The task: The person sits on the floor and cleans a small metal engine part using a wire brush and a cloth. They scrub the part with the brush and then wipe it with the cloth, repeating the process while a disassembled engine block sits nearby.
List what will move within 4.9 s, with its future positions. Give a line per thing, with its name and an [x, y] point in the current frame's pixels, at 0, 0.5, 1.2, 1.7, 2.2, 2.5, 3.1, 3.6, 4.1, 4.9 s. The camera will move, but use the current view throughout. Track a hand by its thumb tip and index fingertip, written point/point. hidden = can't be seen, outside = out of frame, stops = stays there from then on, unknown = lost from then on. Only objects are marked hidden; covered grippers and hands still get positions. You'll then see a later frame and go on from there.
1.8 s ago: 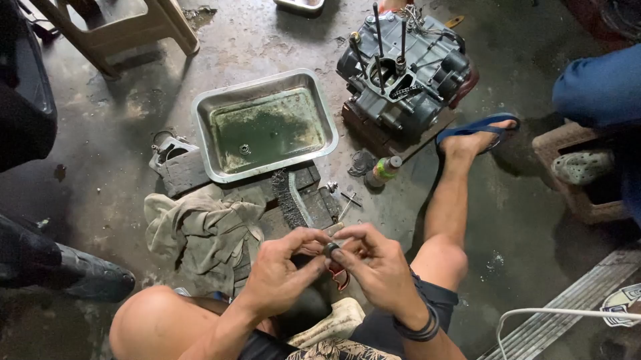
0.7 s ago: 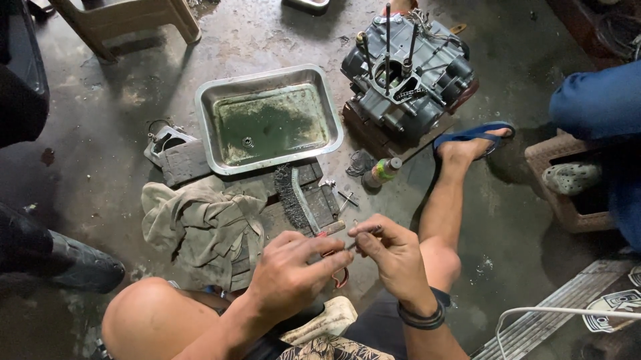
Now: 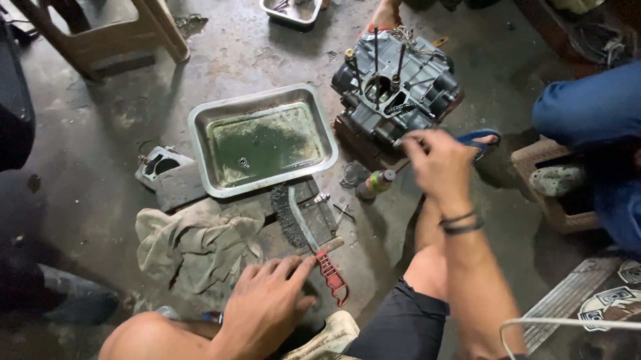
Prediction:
red-handled wire brush: [311, 243] [311, 243] [311, 243] [311, 243] [311, 243] [311, 243] [311, 243] [317, 251] [347, 255] [323, 252]
thin metal stem with round head: [400, 143] [419, 82] [415, 89] hidden hidden hidden hidden hidden hidden hidden
small round metal ring part: [242, 162] [242, 162] [242, 162] [242, 162] [242, 162] [242, 162] [249, 157] [256, 152] [280, 206] hidden
left hand: [317, 301]/[312, 260] [316, 287]/[321, 248] [312, 290]/[309, 246] [312, 291]/[311, 246] [312, 286]/[312, 244] [319, 266]/[323, 247] [242, 153]/[249, 155] [256, 154]/[259, 147] [274, 216]/[273, 204] [231, 250]/[225, 234]
right hand: [407, 140]/[407, 138] [424, 76]/[425, 80] [416, 87]/[419, 88] [427, 97]/[433, 81] [418, 105]/[420, 99] [389, 199]/[386, 192] [340, 272]/[339, 254] [325, 274]/[327, 247] [351, 292]/[354, 262] [324, 288]/[331, 251]

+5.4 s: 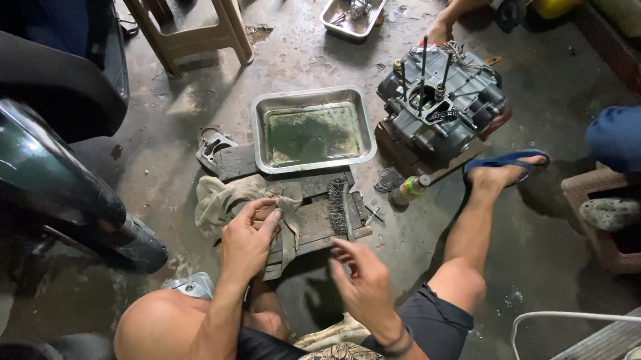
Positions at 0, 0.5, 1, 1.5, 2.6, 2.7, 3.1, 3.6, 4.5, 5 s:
beige cloth rag: [235, 207] [237, 217] [235, 215] [235, 213] [234, 211] [237, 209] [234, 211] [234, 211] [247, 216] [234, 211]
small round metal ring part: hidden [238, 221] [257, 222] [269, 220] [260, 220] [259, 219] [265, 223] [262, 218] [257, 210] hidden
left hand: [278, 214]/[276, 204] [239, 223]/[238, 218] [257, 221]/[262, 214] [273, 226]/[268, 218] [262, 219]/[256, 216] [259, 214]/[252, 209] [267, 226]/[261, 220] [263, 218]/[259, 210] [251, 212]/[252, 204] [270, 227]/[268, 221]
right hand: [332, 262]/[334, 241] [273, 205]/[273, 200] [266, 227]/[267, 209] [276, 216]/[272, 211] [267, 228]/[266, 220] [265, 230]/[264, 222] [272, 221]/[272, 215] [269, 228]/[271, 222] [290, 212]/[287, 207] [267, 226]/[270, 214]

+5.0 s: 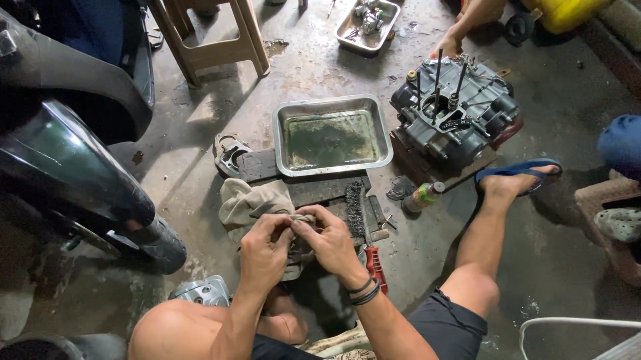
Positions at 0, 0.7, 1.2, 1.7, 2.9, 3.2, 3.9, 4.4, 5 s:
beige cloth rag: [260, 209] [262, 216] [259, 214] [256, 215] [267, 218] [251, 217] [248, 213] [261, 215] [261, 224]
left hand: [292, 225]/[292, 220] [305, 224]/[297, 229] [292, 235]/[295, 206] [294, 230]/[265, 190] [232, 238]/[240, 187] [267, 247]/[257, 184] [303, 276]/[278, 202] [189, 247]/[208, 188] [168, 253]/[194, 181]
right hand: [292, 224]/[294, 213] [308, 212]/[306, 205] [298, 223]/[297, 215] [284, 229]/[276, 220] [289, 185]/[286, 178] [276, 213]/[271, 203] [277, 215]/[281, 224] [252, 244]/[248, 235] [255, 259]/[244, 252]

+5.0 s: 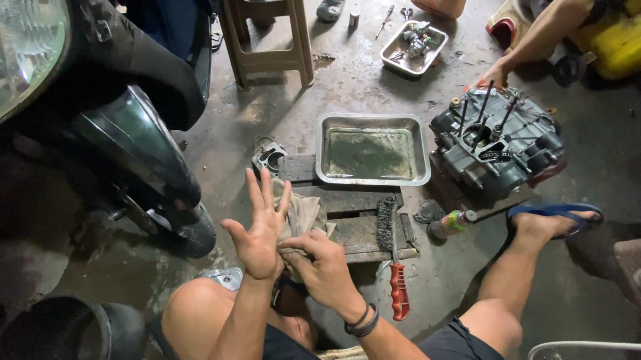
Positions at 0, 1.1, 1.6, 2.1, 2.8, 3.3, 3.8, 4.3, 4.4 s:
beige cloth rag: [299, 220] [299, 214] [301, 216] [306, 220] [308, 220] [310, 228] [302, 222] stops
left hand: [222, 231]/[249, 171] [223, 223]/[243, 175] [247, 228]/[273, 174] [226, 215]/[253, 169] [223, 217]/[253, 174] [229, 212]/[261, 170] [329, 212]/[326, 222] [330, 222]/[326, 209] [328, 223]/[328, 212]
right hand: [289, 253]/[281, 244] [294, 235]/[288, 230] [305, 225]/[301, 221] [304, 244]/[300, 241] [305, 234]/[300, 226] [313, 238]/[310, 228] [340, 217]/[337, 212] [340, 215]/[338, 205] [338, 218]/[336, 204]

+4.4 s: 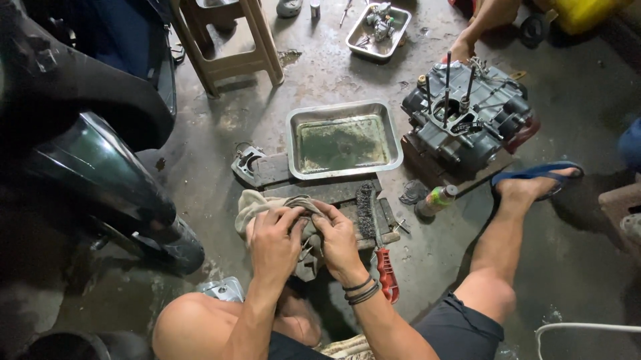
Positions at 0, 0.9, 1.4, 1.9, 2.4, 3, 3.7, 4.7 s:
red-handled wire brush: [378, 240] [378, 240] [378, 240] [378, 240] [370, 244] [361, 231] [360, 236] [364, 238]
beige cloth rag: [280, 220] [285, 233] [280, 229] stops
small round metal ring part: hidden hidden [313, 221] [401, 238] [389, 254] [422, 229] [399, 205] [397, 222]
left hand: [305, 221]/[302, 210] [278, 218]/[280, 212] [309, 224]/[307, 221] [360, 266]/[348, 263] [372, 265]/[368, 263] [358, 245]/[347, 240] [356, 250]/[341, 247] [360, 253]/[347, 246]
right hand: [313, 215]/[310, 201] [311, 223]/[309, 217] [320, 225]/[314, 216] [408, 237]/[404, 236] [393, 255]/[394, 253] [428, 233]/[425, 218] [400, 217]/[402, 206] [396, 223]/[398, 222]

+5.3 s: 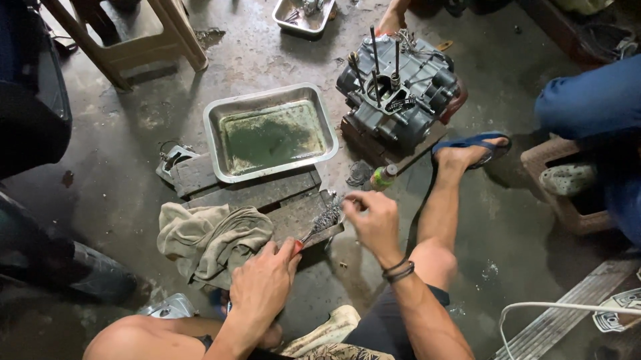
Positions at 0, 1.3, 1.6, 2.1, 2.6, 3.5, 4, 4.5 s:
small round metal ring part: [344, 202] [341, 203] [335, 212] [338, 209] [335, 210] [336, 206] [342, 204] [342, 205]
right hand: [349, 199]/[345, 199] [343, 205]/[342, 205] [336, 214]/[338, 212] [339, 211]/[341, 210] [336, 215]/[338, 212] [336, 207]/[340, 208] [343, 208]/[345, 211] [343, 213]/[343, 203]

